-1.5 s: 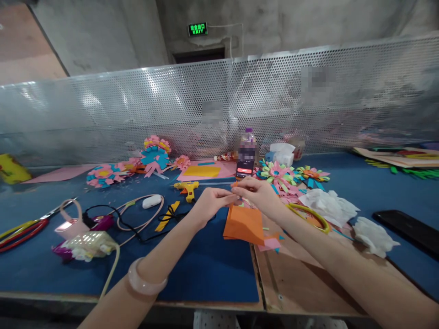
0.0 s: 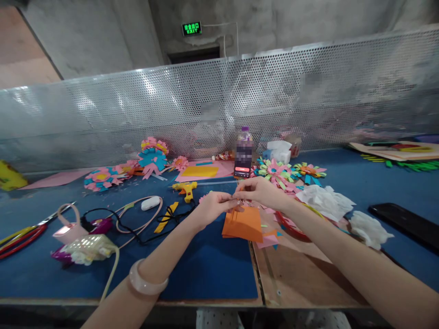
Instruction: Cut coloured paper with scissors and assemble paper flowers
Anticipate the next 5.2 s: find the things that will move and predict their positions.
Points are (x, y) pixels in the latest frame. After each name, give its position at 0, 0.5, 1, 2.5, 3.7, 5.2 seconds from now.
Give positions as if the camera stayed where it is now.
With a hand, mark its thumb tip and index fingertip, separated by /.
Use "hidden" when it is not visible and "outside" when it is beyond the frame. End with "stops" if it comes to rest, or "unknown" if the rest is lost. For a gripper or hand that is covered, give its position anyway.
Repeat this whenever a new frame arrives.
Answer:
thin orange paper strips: (237, 200) (227, 193) (227, 191) (227, 191) (223, 189) (233, 192)
left hand: (241, 202)/(245, 203) (231, 188)/(235, 188) (229, 186)/(233, 185) (229, 187)/(232, 185) (225, 185)/(228, 182) (236, 193)/(240, 195)
right hand: (236, 195)/(237, 198) (235, 194)/(234, 199) (231, 198)/(232, 205) (224, 206)/(230, 212) (227, 205)/(230, 212) (241, 177)/(238, 177)

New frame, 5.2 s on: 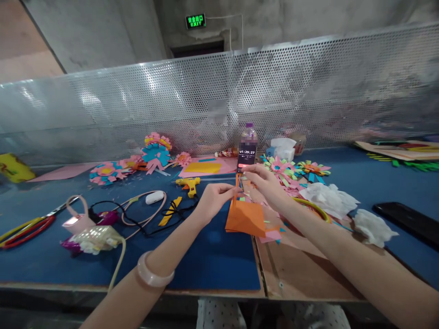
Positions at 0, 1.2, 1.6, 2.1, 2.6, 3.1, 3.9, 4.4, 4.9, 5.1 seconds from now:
thin orange paper strips: (237, 187) (247, 196) (246, 196) (247, 197) (247, 197) (248, 197) (238, 196) stops
large scissors with red and yellow handles: (296, 204) (296, 204) (296, 204) (296, 204) (296, 204) (296, 204) (285, 201) (284, 200) (291, 193) (302, 195)
left hand: (241, 189)/(244, 191) (250, 200)/(253, 203) (249, 200)/(253, 204) (250, 199)/(253, 204) (250, 200)/(253, 204) (251, 201)/(253, 204) (243, 193)/(243, 196) (245, 193)/(244, 196) (248, 194)/(248, 197) (247, 196)/(248, 198)
right hand: (245, 173)/(242, 173) (250, 183)/(246, 189) (251, 184)/(247, 189) (251, 185)/(248, 190) (250, 184)/(249, 190) (250, 184)/(250, 189) (289, 207)/(298, 208) (289, 207)/(302, 211) (294, 197)/(304, 200) (303, 209)/(314, 208)

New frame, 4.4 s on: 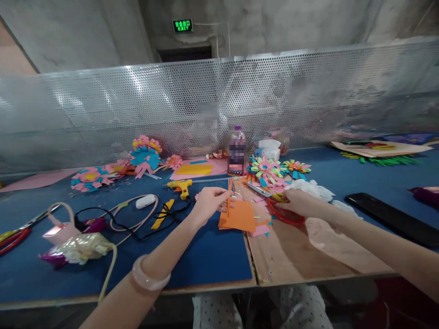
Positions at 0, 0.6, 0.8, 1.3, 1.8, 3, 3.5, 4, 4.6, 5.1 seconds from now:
thin orange paper strips: (229, 196) (230, 196) (231, 196) (249, 199) (260, 204) (262, 211) (251, 203) (236, 186) (231, 183) (221, 188)
large scissors with red and yellow handles: (271, 196) (277, 190) (286, 191) (322, 204) (319, 217) (318, 220) (308, 210) (305, 214) (299, 223) (299, 223)
left hand: (235, 192)/(235, 195) (238, 193)/(238, 195) (238, 194)/(239, 197) (255, 198)/(257, 200) (264, 201)/(266, 206) (268, 207)/(269, 211) (255, 197)/(258, 200) (238, 182)/(241, 184) (233, 180)/(236, 180) (195, 163)/(195, 159)
right hand: (276, 203)/(288, 206) (280, 193)/(289, 196) (288, 203)/(297, 203) (319, 208)/(330, 222) (318, 226)/(328, 237) (320, 233)/(331, 241) (312, 217)/(324, 223) unknown

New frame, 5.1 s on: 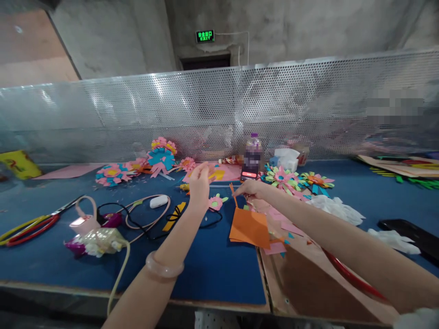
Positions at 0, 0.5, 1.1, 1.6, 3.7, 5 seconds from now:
large scissors with red and yellow handles: (327, 254) (327, 254) (327, 254) (327, 254) (330, 232) (276, 189)
orange paper sheet: (250, 228) (250, 228) (250, 228) (251, 227) (256, 206) (296, 279)
left hand: (211, 168)/(211, 163) (208, 172)/(210, 167) (244, 196)/(241, 191) (250, 229)/(245, 201) (243, 191)/(247, 186) (280, 244)/(277, 237)
right hand: (232, 196)/(237, 194) (232, 199)/(239, 195) (258, 212)/(263, 211) (270, 212)/(271, 208) (344, 244)/(348, 247) (275, 215)/(279, 193)

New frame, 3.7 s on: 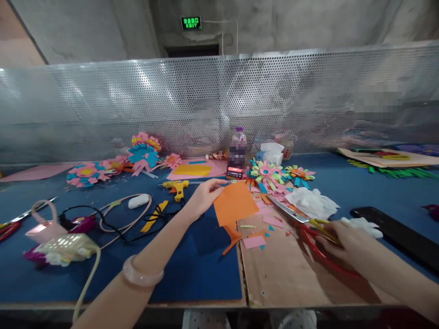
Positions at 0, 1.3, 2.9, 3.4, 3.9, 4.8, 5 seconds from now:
large scissors with red and yellow handles: (307, 224) (254, 186) (265, 177) (263, 175) (282, 174) (271, 182) (269, 185)
orange paper sheet: (235, 203) (266, 277) (236, 189) (270, 235) (265, 211) (234, 183) (222, 169)
left hand: (224, 188)/(228, 183) (254, 242)/(253, 234) (229, 193)/(234, 187) (259, 229)/(267, 217) (249, 208)/(253, 202) (236, 192)/(234, 187) (223, 178)/(222, 174)
right hand: (319, 234)/(322, 237) (255, 211)/(260, 189) (257, 186)/(256, 185) (258, 192)/(263, 188) (272, 184)/(277, 177) unknown

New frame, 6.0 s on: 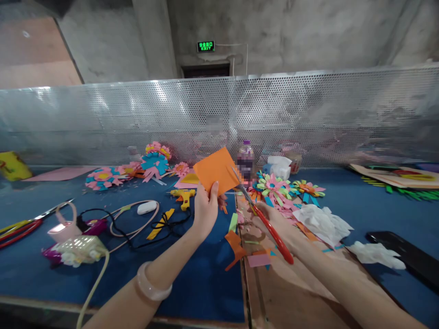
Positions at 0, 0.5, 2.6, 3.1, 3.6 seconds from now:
orange paper sheet: (213, 169) (218, 172) hidden (220, 175) (221, 176)
right hand: (252, 219)/(252, 218) (254, 219)/(254, 219) (253, 222)/(254, 223) (254, 221)/(257, 225) (253, 222)/(260, 227)

